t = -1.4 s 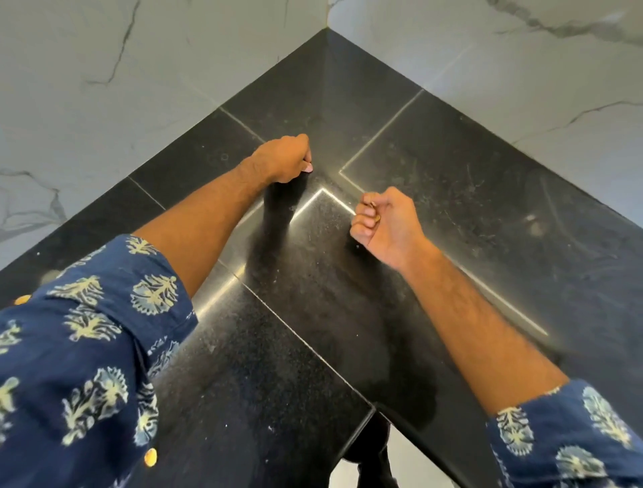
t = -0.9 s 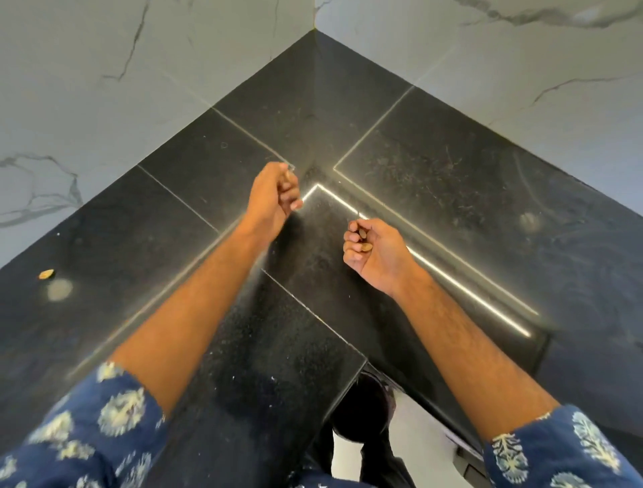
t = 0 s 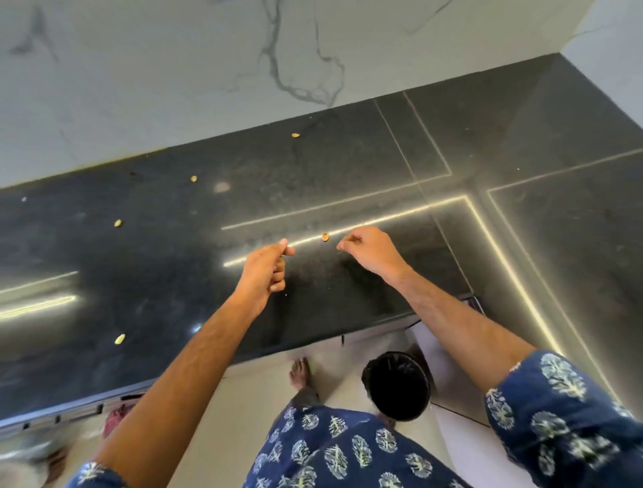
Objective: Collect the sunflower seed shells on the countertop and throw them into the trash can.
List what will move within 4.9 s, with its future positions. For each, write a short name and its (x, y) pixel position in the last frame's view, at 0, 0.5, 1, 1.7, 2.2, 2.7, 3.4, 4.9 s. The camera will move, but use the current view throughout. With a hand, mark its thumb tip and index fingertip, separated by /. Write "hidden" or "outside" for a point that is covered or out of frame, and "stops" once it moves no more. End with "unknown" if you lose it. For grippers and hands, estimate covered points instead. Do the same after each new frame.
pale seed shell: (120, 339) (120, 339) (120, 339) (95, 299) (77, 270) hidden hidden hidden
left hand: (283, 242)/(291, 253) (210, 254)/(209, 264) (117, 337)/(96, 335) (121, 328)/(118, 324) (78, 275)/(72, 277) (90, 233)/(101, 229) (116, 210)/(113, 223) (302, 138)/(298, 142)
right hand: (340, 242)/(341, 250) (292, 240)/(301, 247) (192, 262)/(190, 270) (161, 273)/(158, 280) (135, 249)/(128, 256) (159, 229)/(148, 230) (187, 176)/(198, 175) (341, 185)/(342, 192)

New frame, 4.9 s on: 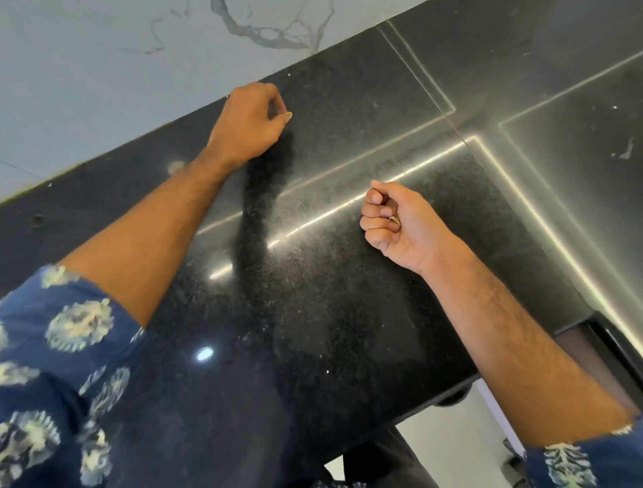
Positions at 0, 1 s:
handful of seed shells: (394, 219) outside
left hand: (286, 114)/(280, 121) outside
right hand: (369, 187)/(378, 202) outside

